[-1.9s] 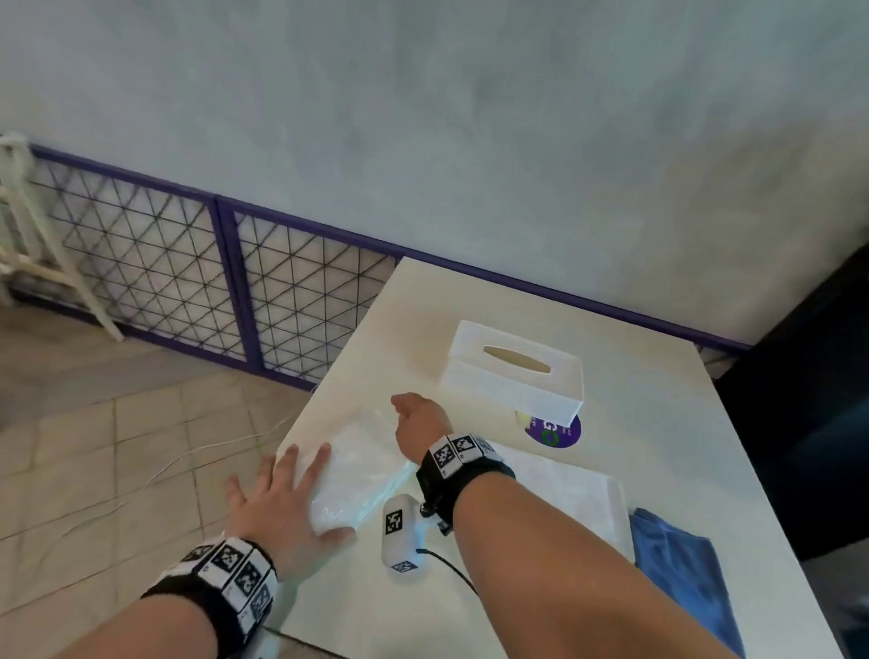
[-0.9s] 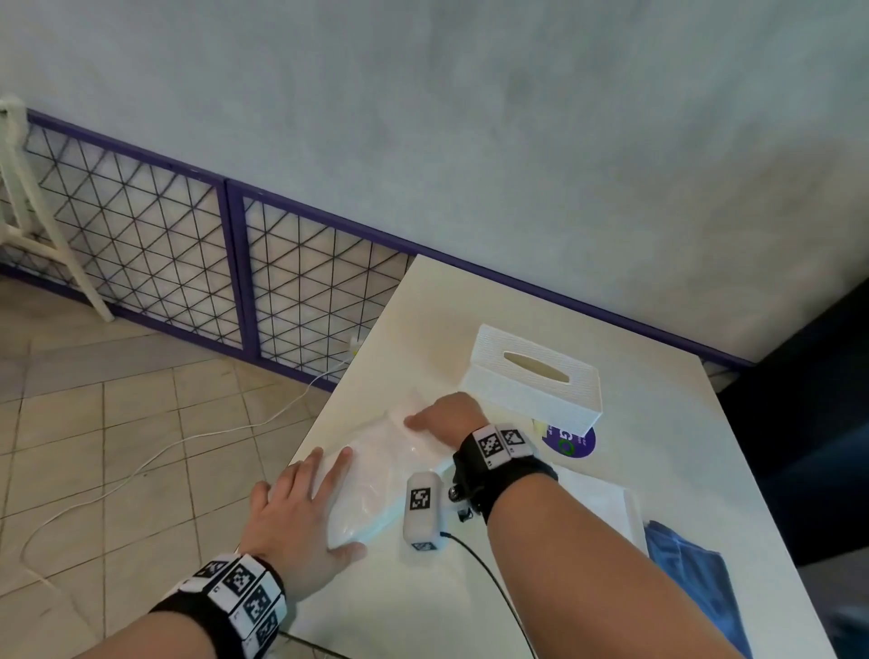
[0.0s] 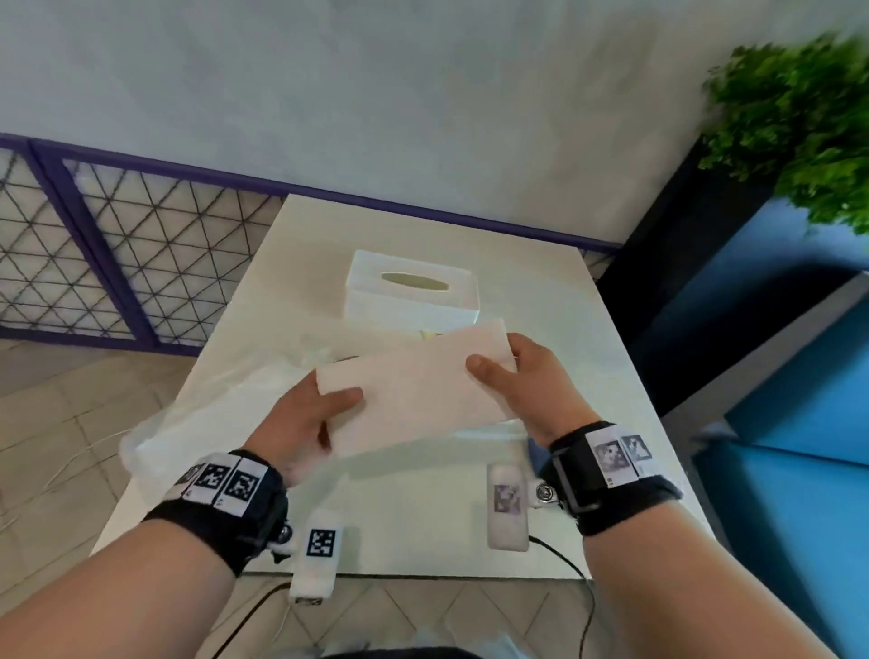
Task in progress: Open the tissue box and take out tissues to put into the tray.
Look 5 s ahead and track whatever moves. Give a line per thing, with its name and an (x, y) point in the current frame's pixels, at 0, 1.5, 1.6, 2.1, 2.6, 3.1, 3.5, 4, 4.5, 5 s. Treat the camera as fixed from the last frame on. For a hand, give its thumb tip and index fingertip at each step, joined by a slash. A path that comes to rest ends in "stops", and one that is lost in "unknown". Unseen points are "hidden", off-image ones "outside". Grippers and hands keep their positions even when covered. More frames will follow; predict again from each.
clear plastic bag: (210, 428) (210, 428) (210, 428) (232, 420) (212, 426) (229, 413) (264, 405) (290, 402) (279, 399) (273, 390)
stack of white tissues: (415, 389) (455, 383) stops
stack of white tissues: (215, 432) (215, 432) (215, 432) (215, 432) (198, 413) (207, 398) (260, 358) (302, 337) (352, 311) (478, 421)
left hand: (362, 397)/(361, 367) (376, 353)/(362, 337) (332, 345)/(323, 326) (229, 468)/(220, 425) (219, 478)/(214, 431) (224, 474)/(214, 424) (231, 471)/(228, 412) (241, 428)/(234, 431) (243, 360)/(251, 366) (430, 413)/(409, 379)
right hand: (468, 363)/(474, 357) (514, 364)/(525, 355) (497, 350)/(502, 339) (291, 361)/(285, 356) (247, 384)/(276, 390) (278, 341)/(292, 335) (326, 298)/(341, 292) (353, 270)/(366, 272) (375, 245)/(384, 237) (511, 376)/(514, 383)

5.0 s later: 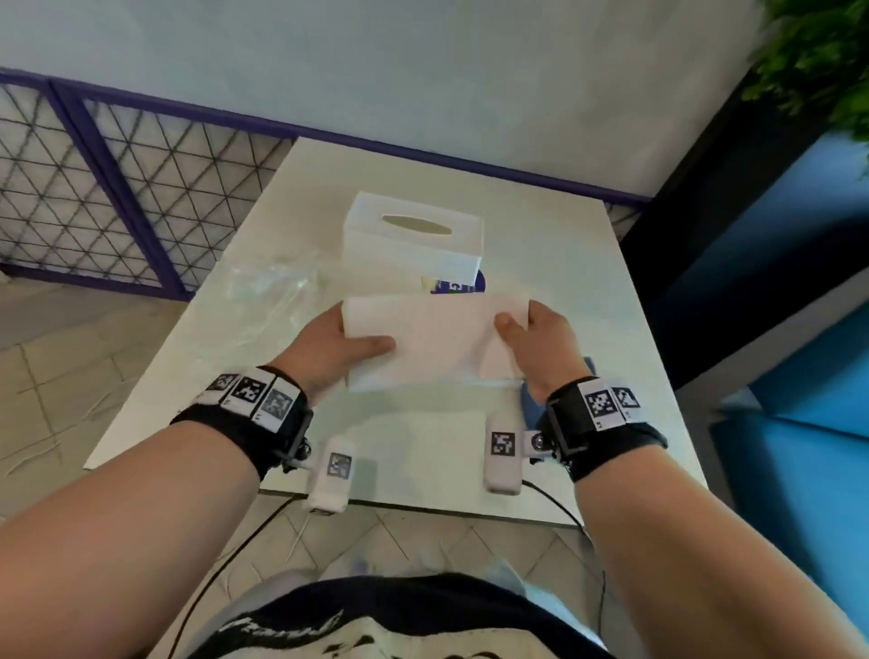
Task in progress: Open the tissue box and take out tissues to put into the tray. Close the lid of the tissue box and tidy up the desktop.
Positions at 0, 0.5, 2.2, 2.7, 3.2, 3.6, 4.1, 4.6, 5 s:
stack of white tissues: (434, 337) (433, 395) (401, 297) (401, 297) hidden hidden hidden hidden hidden
white slotted tissue box lid: (414, 238) (414, 238) hidden hidden (452, 315) (450, 323) (448, 328) stops
left hand: (401, 340)/(389, 310) (377, 411)/(378, 378) unknown
right hand: (496, 313)/(501, 322) (475, 417)/(476, 378) unknown

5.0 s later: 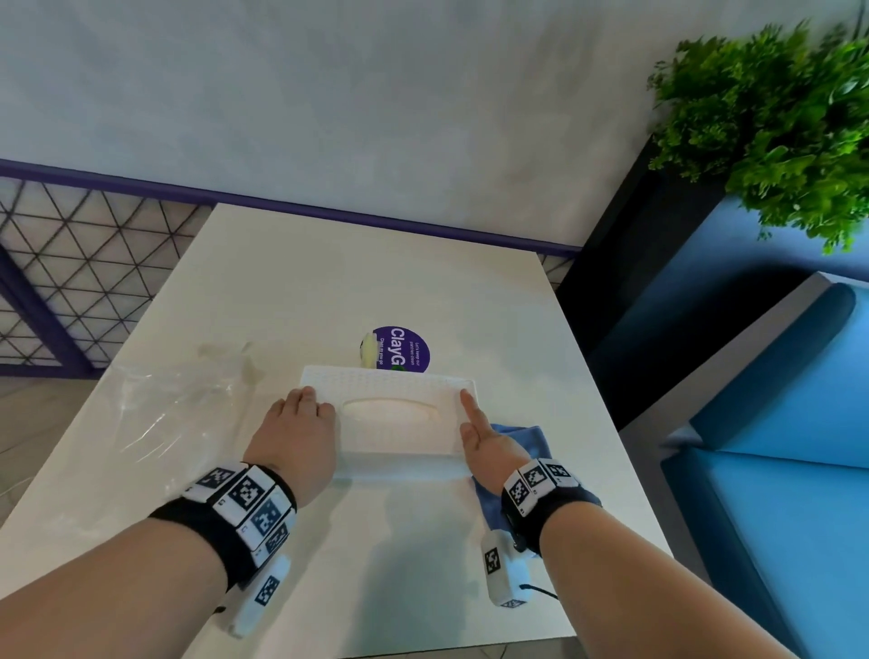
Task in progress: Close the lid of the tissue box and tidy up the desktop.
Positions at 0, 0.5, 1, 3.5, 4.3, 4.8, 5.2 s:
clear plastic bag: (170, 424) (170, 424) (170, 424) (170, 424) (170, 424) (139, 470) (29, 486)
white slotted tissue box lid: (390, 423) (391, 427) (389, 422) (361, 411) stops
left hand: (316, 430)/(322, 395) (315, 438)/(317, 400) (316, 438)/(316, 399) (227, 559)/(237, 547) (322, 479)/(340, 415) (104, 450)/(83, 457) outside
right hand: (486, 443)/(476, 410) (479, 473)/(466, 463) unknown

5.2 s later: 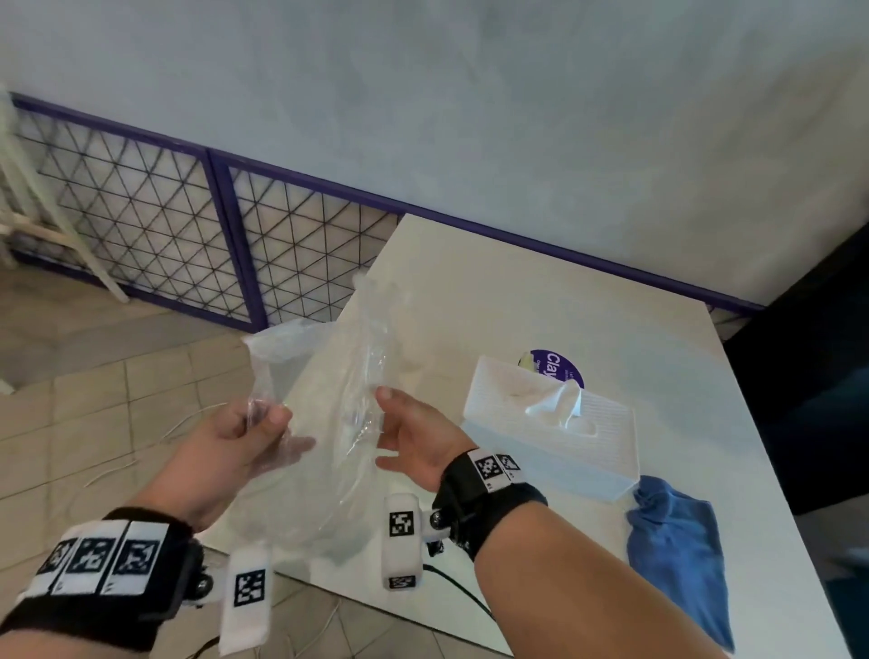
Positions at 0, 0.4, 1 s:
clear plastic bag: (320, 421) (349, 426) (532, 433)
left hand: (282, 411)/(282, 425) (299, 413)/(313, 417) (470, 426)/(495, 427)
right hand: (364, 390)/(356, 391) (398, 409)/(396, 397) (620, 424)/(596, 439)

